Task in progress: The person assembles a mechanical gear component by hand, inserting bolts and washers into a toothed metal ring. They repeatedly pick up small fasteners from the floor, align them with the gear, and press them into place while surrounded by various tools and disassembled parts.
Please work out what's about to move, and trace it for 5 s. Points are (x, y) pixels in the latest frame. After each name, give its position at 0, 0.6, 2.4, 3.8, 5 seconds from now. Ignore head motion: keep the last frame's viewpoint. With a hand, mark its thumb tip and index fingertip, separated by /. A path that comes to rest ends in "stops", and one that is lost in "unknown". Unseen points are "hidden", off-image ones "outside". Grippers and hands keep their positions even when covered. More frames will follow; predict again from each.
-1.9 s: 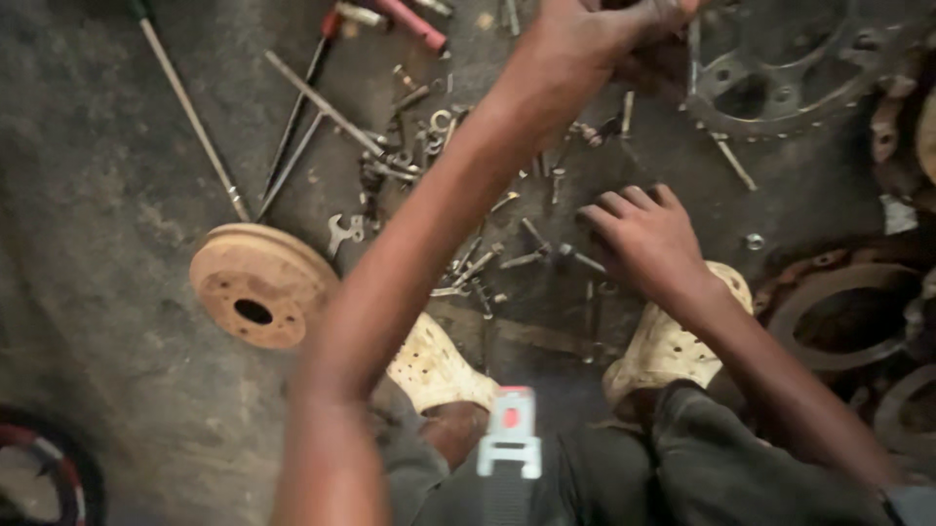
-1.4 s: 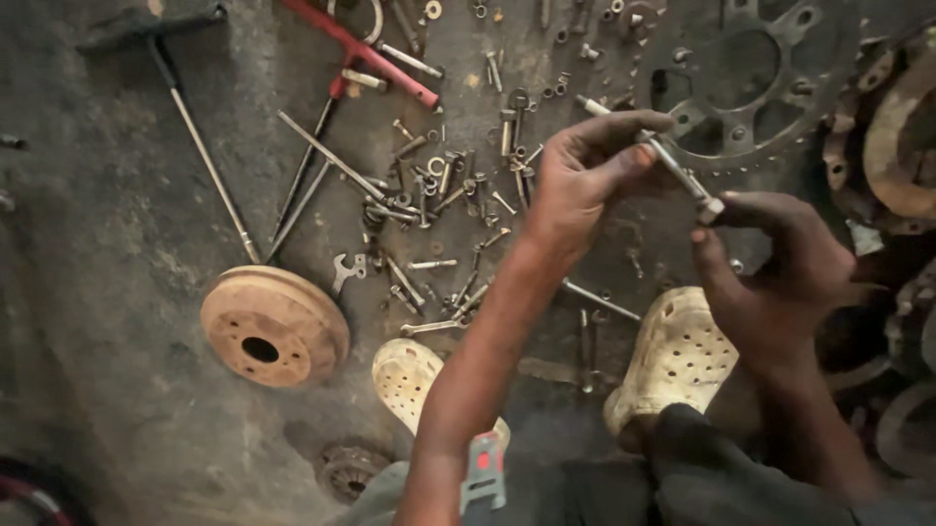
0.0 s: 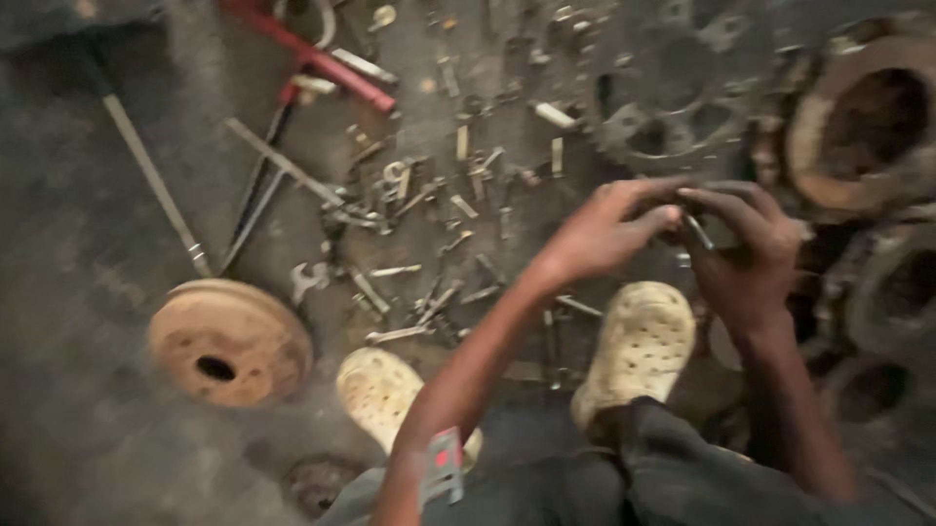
toothed metal sprocket: (680, 73) (680, 73) (679, 40) (682, 49) (683, 50)
long silver hex bolt: (698, 231) (880, 60) hidden hidden hidden
left hand: (678, 209)/(689, 177) (605, 112)/(576, 101) outside outside outside
right hand: (678, 218)/(695, 195) (850, 88)/(841, 51) unknown

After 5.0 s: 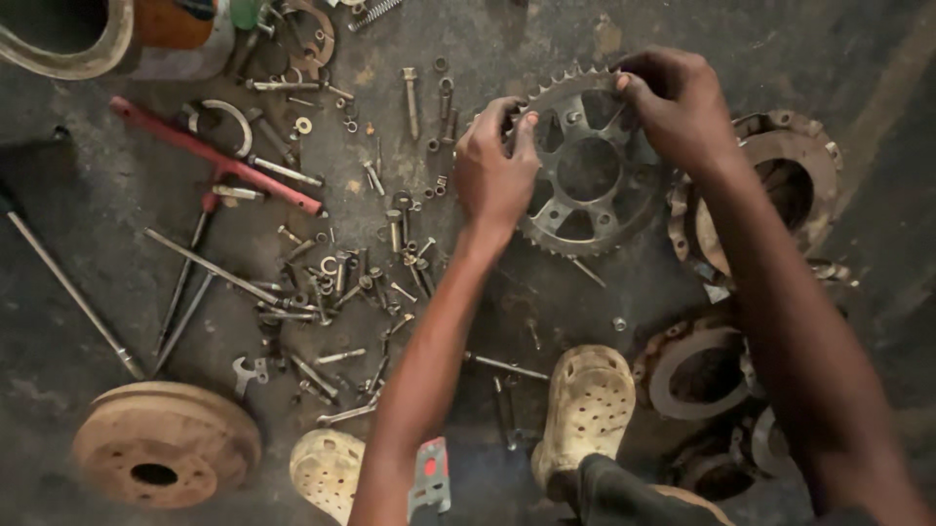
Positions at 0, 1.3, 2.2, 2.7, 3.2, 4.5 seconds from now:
toothed metal sprocket: (585, 165) (606, 160) (620, 130) (610, 153) (594, 158) (600, 154)
left hand: (529, 113)/(515, 103) (459, 166)/(436, 150) (486, 208)/(483, 196) (557, 209)/(506, 184) (523, 179)/(514, 155) (524, 175)/(515, 152)
right hand: (620, 80)/(620, 71) (657, 124)/(661, 97) (604, 100)/(604, 20) (604, 114)/(599, 56) (588, 123)/(601, 66) outside/(601, 71)

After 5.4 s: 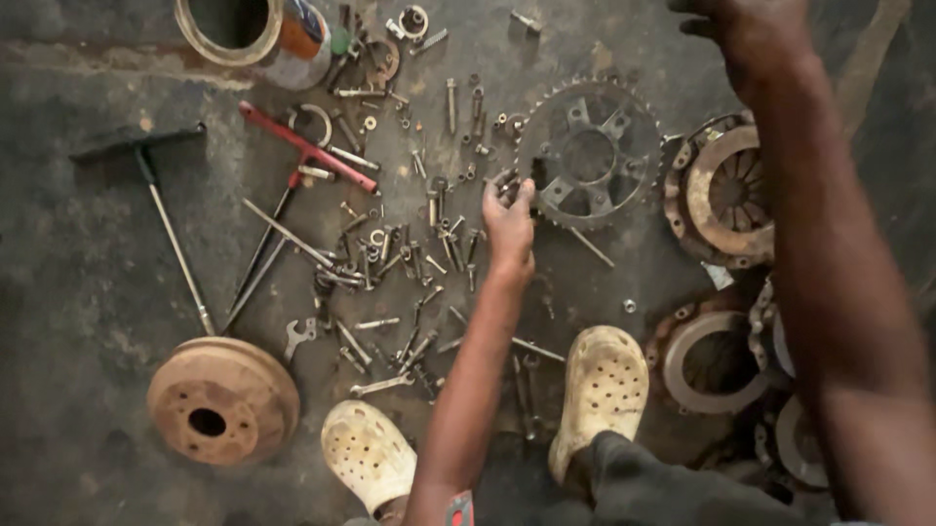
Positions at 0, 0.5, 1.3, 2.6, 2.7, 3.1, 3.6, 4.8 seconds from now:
left hand: (528, 182)/(515, 170) (469, 184)/(455, 168) (248, 229)/(259, 219) (314, 338)/(316, 334) (330, 326)/(334, 321) (313, 288)/(317, 280) (286, 308)/(291, 300) (268, 318)/(271, 306)

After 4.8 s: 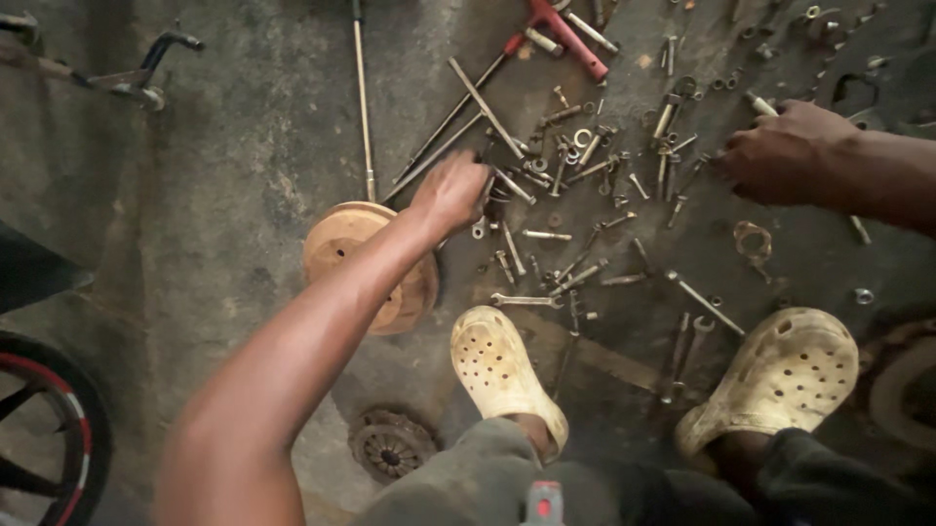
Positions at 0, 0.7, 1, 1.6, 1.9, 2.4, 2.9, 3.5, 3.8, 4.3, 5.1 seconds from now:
dark steel bolt: hidden hidden (548, 219) (580, 187) (588, 197) (587, 203) (587, 186) (591, 174) (590, 158) (609, 165) hidden
dark flat washer: hidden hidden hidden (634, 189) (628, 187) (623, 196) (616, 186) (601, 179) (617, 174) (634, 152) hidden
left hand: (479, 196)/(483, 184) (510, 214)/(515, 201) (565, 237)/(559, 232) (563, 210)/(568, 181) (573, 207)/(593, 193) (573, 207)/(596, 198) (569, 198)/(589, 188) (583, 175)/(602, 140) (578, 137)/(614, 140) (594, 137)/(616, 155) (481, 206)/(480, 195)
right hand: (743, 186)/(740, 172) (707, 194)/(712, 182) (618, 243)/(602, 203) (637, 200)/(630, 200) (641, 193)/(627, 192) (634, 205)/(623, 217) (631, 199)/(617, 172) (633, 202)/(619, 160) (635, 177)/(623, 147) (645, 141)/(640, 128) (651, 176)/(639, 159)

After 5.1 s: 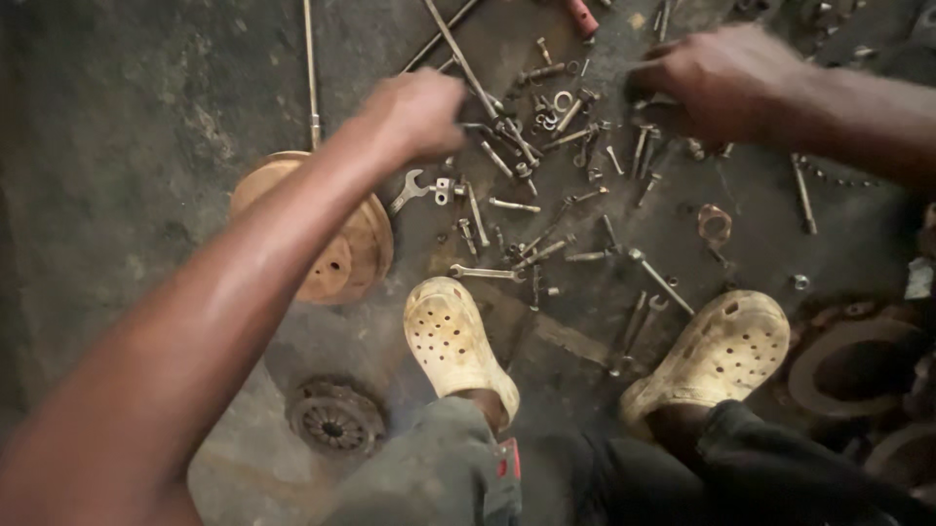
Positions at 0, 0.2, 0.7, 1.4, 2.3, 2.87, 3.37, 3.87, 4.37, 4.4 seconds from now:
left hand: (449, 135)/(448, 121) (401, 141)/(397, 126) (435, 140)/(435, 123) (432, 148)/(430, 141) (429, 156)/(430, 146) (442, 146)/(443, 142) (449, 157)/(447, 143) (454, 147)/(446, 132) (444, 139)/(440, 124) (448, 137)/(443, 121)
right hand: (645, 118)/(633, 96) (684, 106)/(651, 67) (624, 140)/(567, 139) (695, 108)/(673, 96) unknown

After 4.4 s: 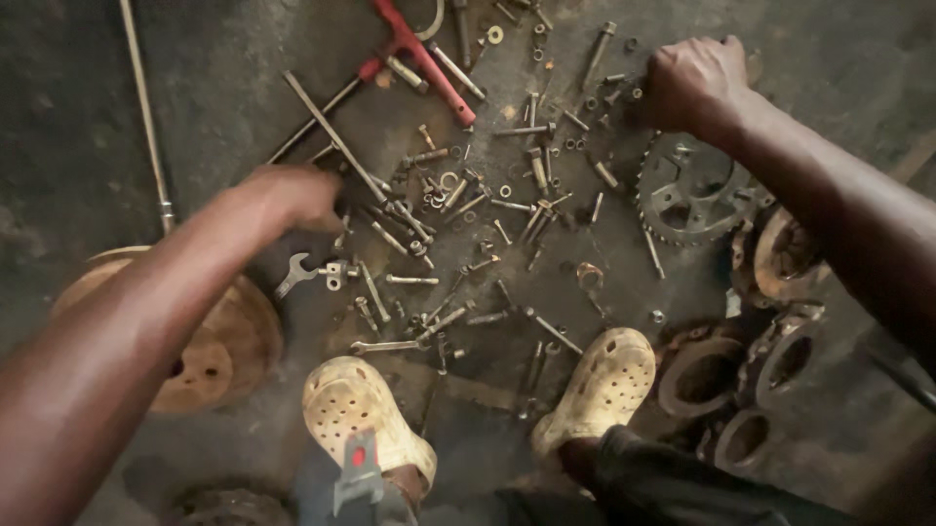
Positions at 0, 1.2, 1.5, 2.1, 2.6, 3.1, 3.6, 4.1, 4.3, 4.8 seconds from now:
toothed metal sprocket: (701, 178) (701, 178) (701, 178) (701, 178) (701, 178) (701, 178) (683, 176) (679, 176) (671, 176) (666, 179)
dark steel bolt: hidden (494, 217) (521, 220) (510, 212) (606, 159) (678, 118) (735, 87) (744, 64) (737, 86) hidden
left hand: (336, 233)/(327, 211) (487, 230)/(498, 215) (502, 243)/(517, 233) (504, 222)/(518, 190) (464, 246)/(490, 207) (579, 220)/(594, 199) (730, 66)/(749, 52) (752, 48)/(756, 39) (740, 71)/(746, 65) (709, 117)/(701, 106)
right hand: (635, 112)/(665, 99) (545, 228)/(529, 209) (544, 229)/(530, 212) (545, 243)/(531, 199) (631, 208)/(605, 121) (863, 188)/(906, 134) (823, 96)/(814, 92) (804, 95)/(803, 93) stops

